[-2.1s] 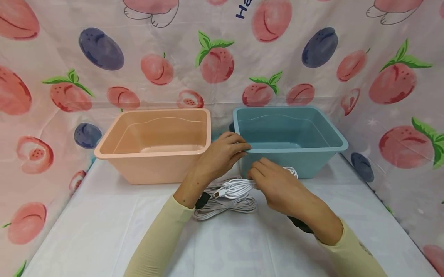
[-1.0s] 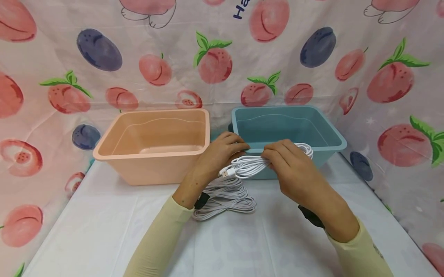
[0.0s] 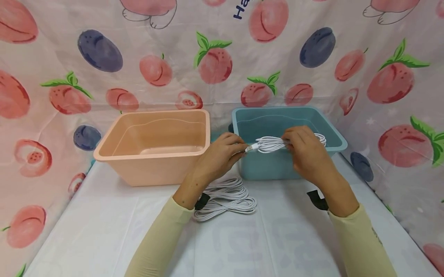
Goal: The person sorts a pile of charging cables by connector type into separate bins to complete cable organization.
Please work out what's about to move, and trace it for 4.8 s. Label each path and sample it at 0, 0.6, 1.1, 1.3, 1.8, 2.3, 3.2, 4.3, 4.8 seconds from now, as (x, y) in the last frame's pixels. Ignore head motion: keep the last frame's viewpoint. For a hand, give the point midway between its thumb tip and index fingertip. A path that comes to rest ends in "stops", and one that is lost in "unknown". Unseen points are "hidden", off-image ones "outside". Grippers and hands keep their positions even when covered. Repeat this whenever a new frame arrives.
right hand: (287, 141) (294, 138) (293, 139) (291, 139) (273, 151) (257, 165) (234, 185) (223, 206) (222, 202)

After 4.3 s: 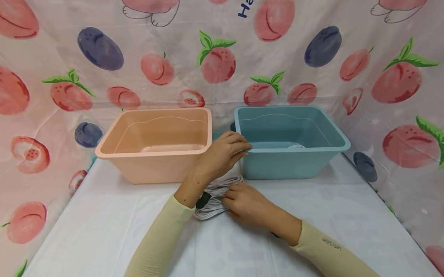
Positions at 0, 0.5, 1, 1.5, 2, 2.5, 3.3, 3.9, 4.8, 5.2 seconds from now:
coiled white charging cable: (223, 207) (223, 208) (223, 207) (223, 206) (225, 205) (229, 203) (248, 191) (264, 176) (282, 152) (289, 143)
right hand: (227, 205) (227, 201) (229, 208) (230, 207) (232, 205) (236, 203) (252, 189) (267, 176) (285, 148) (294, 140)

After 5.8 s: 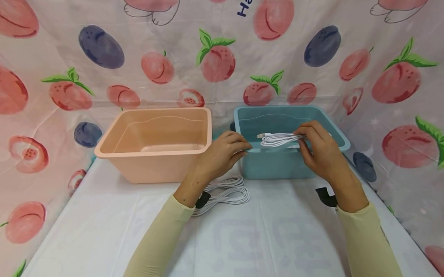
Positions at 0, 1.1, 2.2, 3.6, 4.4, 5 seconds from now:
coiled white charging cable: (221, 198) (221, 198) (221, 198) (221, 198) (213, 194) (213, 200)
right hand: (297, 137) (282, 145) (251, 170) (226, 195) (218, 199) (222, 204)

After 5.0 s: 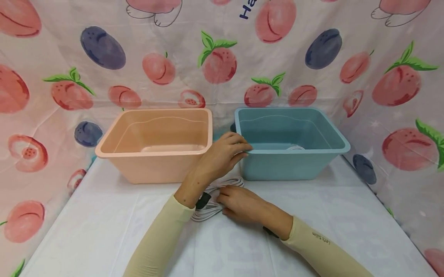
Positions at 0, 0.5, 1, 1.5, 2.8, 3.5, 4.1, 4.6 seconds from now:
coiled white charging cable: (218, 205) (220, 206) (226, 199) (235, 194) (256, 183) (268, 175) (279, 162) (286, 147)
right hand: (223, 206) (226, 205) (231, 200) (239, 195) (256, 182) (267, 176) (278, 164) (285, 148)

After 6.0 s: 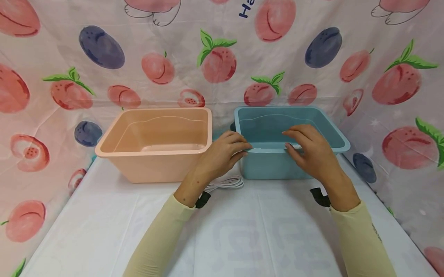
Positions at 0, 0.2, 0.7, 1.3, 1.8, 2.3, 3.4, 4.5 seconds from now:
right hand: (285, 141) (281, 144) (269, 151) (259, 162) (251, 170) (242, 181) (227, 188) (220, 192)

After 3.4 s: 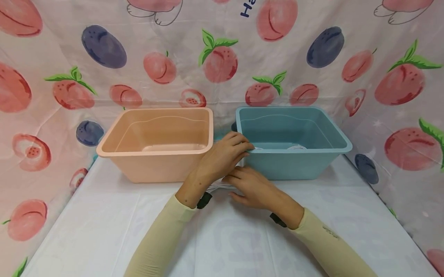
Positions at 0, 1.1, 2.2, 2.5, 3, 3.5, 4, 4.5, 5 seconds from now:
coiled white charging cable: (222, 184) (218, 186) (225, 194) (229, 191) (239, 187) (247, 181) (255, 177) (264, 171) (274, 158)
right hand: (228, 188) (221, 192) (229, 194) (233, 190) (241, 185) (248, 180) (256, 177) (266, 171) (278, 158)

